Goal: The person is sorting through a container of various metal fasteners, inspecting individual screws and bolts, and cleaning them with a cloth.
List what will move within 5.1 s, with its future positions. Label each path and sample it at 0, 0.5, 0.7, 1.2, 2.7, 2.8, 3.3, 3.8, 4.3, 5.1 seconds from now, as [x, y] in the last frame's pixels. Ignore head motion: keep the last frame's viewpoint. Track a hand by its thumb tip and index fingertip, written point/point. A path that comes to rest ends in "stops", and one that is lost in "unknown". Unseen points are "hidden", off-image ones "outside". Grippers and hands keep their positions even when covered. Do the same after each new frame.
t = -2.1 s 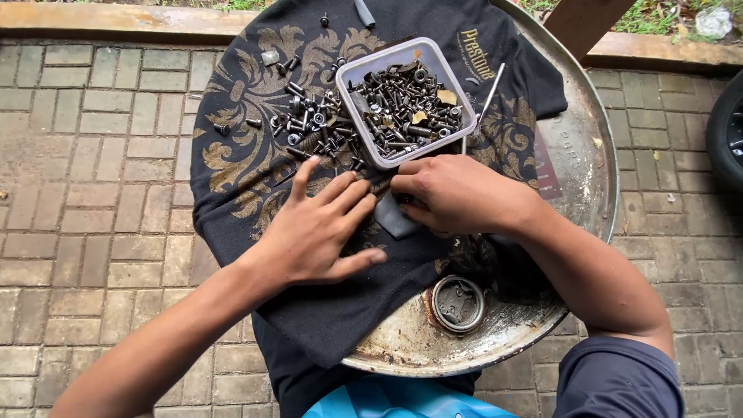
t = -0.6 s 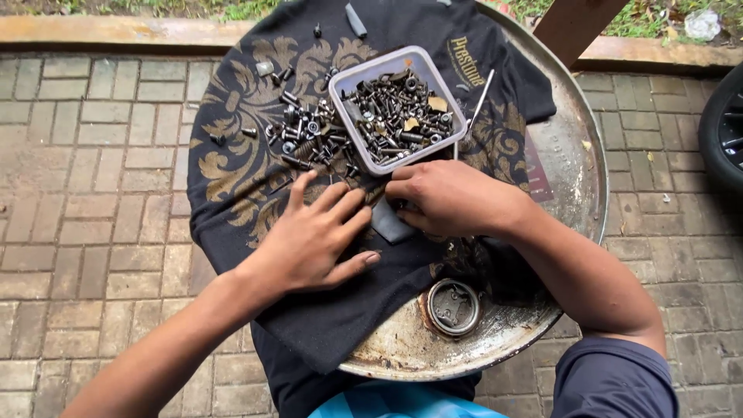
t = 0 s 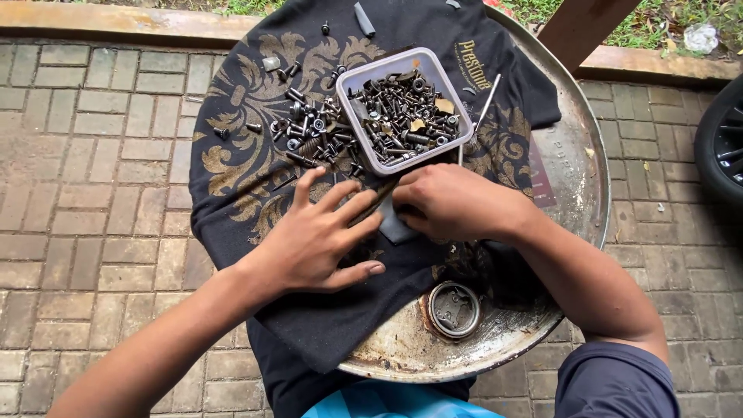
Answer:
left hand: [380, 264]/[381, 215] [381, 269]/[376, 223] [378, 264]/[376, 222] [381, 266]/[376, 220] [378, 258]/[377, 217] [379, 259]/[377, 220] [377, 253]/[376, 222] [385, 253]/[386, 199] [380, 256]/[384, 207] [385, 265]/[368, 228]
right hand: [407, 217]/[401, 211] [406, 223]/[396, 218] [405, 230]/[395, 225] [405, 225]/[400, 219] [402, 218]/[396, 218] [401, 225]/[395, 222] [403, 217]/[400, 212] [402, 216]/[399, 211] [403, 214]/[394, 209] [403, 216]/[400, 207]

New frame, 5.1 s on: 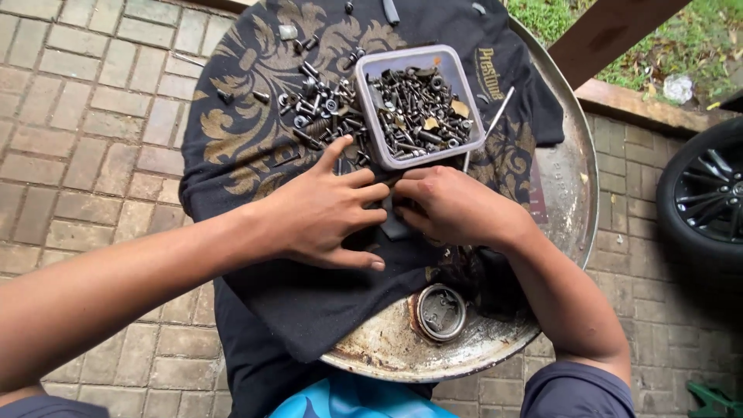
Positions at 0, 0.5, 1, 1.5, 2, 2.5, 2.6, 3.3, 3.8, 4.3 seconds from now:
left hand: [382, 260]/[367, 220] [382, 258]/[368, 218] [378, 265]/[394, 211] [388, 256]/[367, 217] [395, 245]/[376, 215] [399, 251]/[389, 215] [400, 249]/[387, 216] [399, 238]/[379, 219] [381, 229]/[365, 215] [376, 237]/[369, 218]
right hand: [404, 213]/[402, 204] [407, 214]/[402, 205] [409, 213]/[406, 207] [411, 209]/[409, 202] [418, 208]/[416, 203] [422, 204]/[417, 201] [422, 203]/[418, 199] [417, 216]/[404, 214] [421, 210]/[411, 198] [413, 222]/[402, 209]

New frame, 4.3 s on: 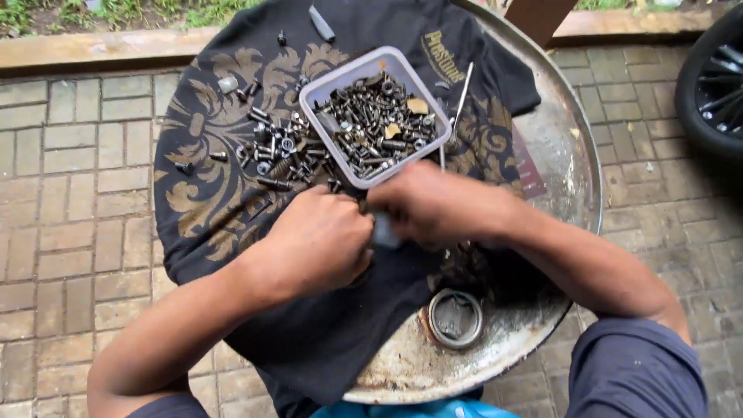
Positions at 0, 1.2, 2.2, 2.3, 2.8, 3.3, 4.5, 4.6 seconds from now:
small flat gray metal piece: hidden [395, 165] [369, 200] [387, 162] hidden hidden hidden hidden
left hand: [364, 256]/[353, 239] [374, 193]/[354, 207] [343, 115]/[326, 65] [340, 109]/[322, 61] [285, 84]/[265, 41] [384, 156]/[378, 132] [377, 146]/[377, 131] [376, 148]/[376, 133]
right hand: [397, 230]/[382, 221] [405, 164]/[414, 138] [378, 197]/[386, 166] [395, 163]/[408, 132] [365, 156]/[352, 146] [405, 99]/[397, 98] [399, 133]/[376, 120] [397, 135]/[375, 120]

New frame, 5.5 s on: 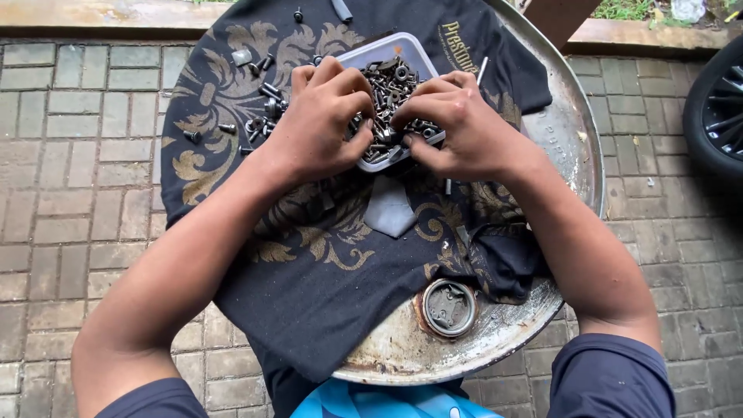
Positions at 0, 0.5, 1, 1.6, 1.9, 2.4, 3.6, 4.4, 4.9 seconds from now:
left hand: [376, 123]/[366, 118] [368, 133]/[376, 116] [361, 137]/[384, 106] [357, 125]/[374, 85] [363, 127]/[377, 73] [357, 119]/[381, 66] [356, 124]/[380, 81] [353, 69]/[370, 52] [356, 307]/[492, 326]
right hand: [409, 141]/[394, 126] [405, 135]/[391, 118] [404, 136]/[388, 104] [407, 135]/[386, 85] [406, 138]/[382, 91] [411, 142]/[379, 91] [413, 121]/[392, 84] [391, 107]/[387, 89] [379, 107]/[368, 97]

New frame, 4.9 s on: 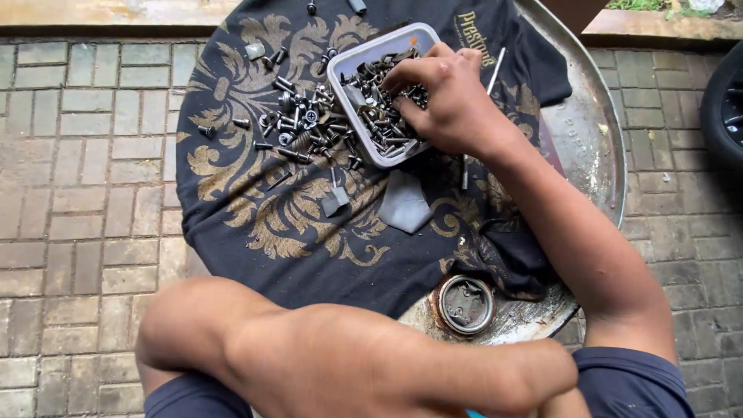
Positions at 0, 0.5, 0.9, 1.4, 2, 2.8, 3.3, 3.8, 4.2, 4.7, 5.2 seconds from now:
left hand: [374, 303]/[521, 324] [398, 297]/[467, 313] [383, 205]/[355, 193] [378, 204]/[364, 185] [382, 206]/[365, 184] [380, 208]/[366, 186] [380, 203]/[369, 186] [379, 195]/[369, 185] [376, 190]/[368, 185] [377, 196]/[371, 184] [379, 201]/[370, 187]
right hand: [391, 100]/[381, 90] [394, 99]/[388, 90] [412, 180]/[411, 174] [415, 212]/[408, 202] [409, 206]/[400, 207] [399, 195]/[399, 200] [408, 202]/[407, 205] [411, 202]/[410, 201] [414, 198]/[414, 202] [411, 200]/[415, 203] [409, 202]/[412, 206]

